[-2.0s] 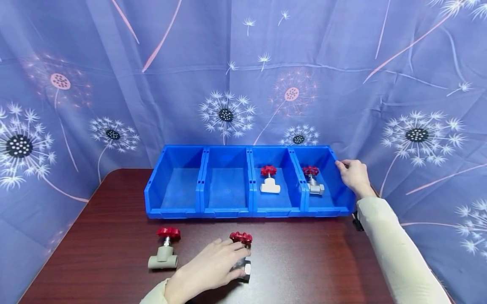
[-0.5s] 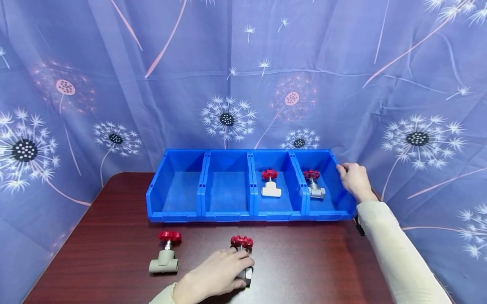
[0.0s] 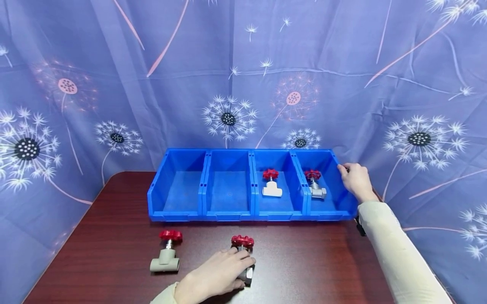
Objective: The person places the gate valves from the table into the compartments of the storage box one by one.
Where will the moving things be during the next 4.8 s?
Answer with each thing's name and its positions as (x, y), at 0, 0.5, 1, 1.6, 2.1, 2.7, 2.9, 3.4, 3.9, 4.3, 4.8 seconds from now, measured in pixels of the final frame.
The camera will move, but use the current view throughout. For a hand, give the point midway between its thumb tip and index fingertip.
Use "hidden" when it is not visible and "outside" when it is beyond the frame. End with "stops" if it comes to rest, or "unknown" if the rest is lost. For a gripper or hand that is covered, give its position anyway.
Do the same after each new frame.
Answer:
silver metal gate valve with red handwheel: (242, 262) (242, 262) (242, 261) (240, 260) (237, 254) (235, 236) (233, 226) (231, 207) (230, 194) (230, 189) (230, 185)
left hand: (253, 277) (250, 277) (249, 278) (246, 277) (242, 269) (238, 253) (236, 241) (236, 222) (238, 208) (238, 203) (238, 198)

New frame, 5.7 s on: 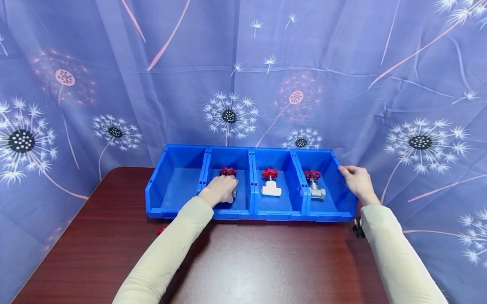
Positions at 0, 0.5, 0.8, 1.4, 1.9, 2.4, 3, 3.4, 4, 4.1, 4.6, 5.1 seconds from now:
left hand: (236, 196) (237, 195) (238, 194) (240, 192) (243, 189) (242, 187) (236, 192) (226, 200) (206, 210) (202, 213) (187, 226) (182, 238)

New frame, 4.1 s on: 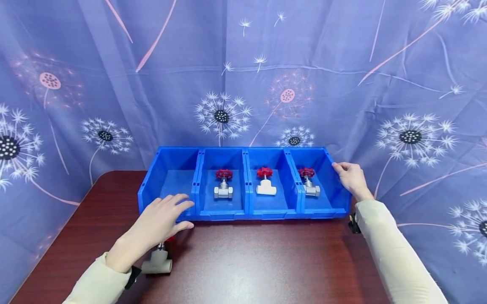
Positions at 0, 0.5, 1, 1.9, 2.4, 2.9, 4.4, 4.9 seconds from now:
grey-beige plastic gate valve with red handwheel: (160, 255) (160, 255) (160, 255) (160, 255) (162, 255) (163, 254) (163, 243) (162, 229)
left hand: (196, 215) (182, 229) (176, 241) (176, 258) (175, 267) (172, 270) (172, 259) (173, 243)

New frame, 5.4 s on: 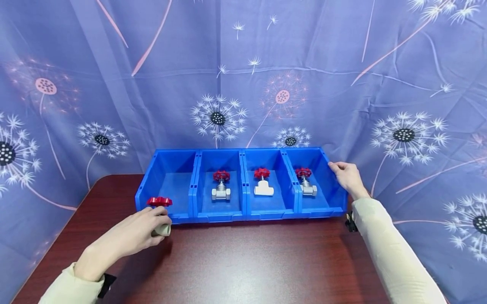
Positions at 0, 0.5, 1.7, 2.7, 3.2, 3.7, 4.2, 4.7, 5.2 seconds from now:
grey-beige plastic gate valve with red handwheel: (159, 217) (160, 206) (167, 188) (172, 186) stops
left hand: (171, 233) (170, 222) (178, 201) (183, 198) stops

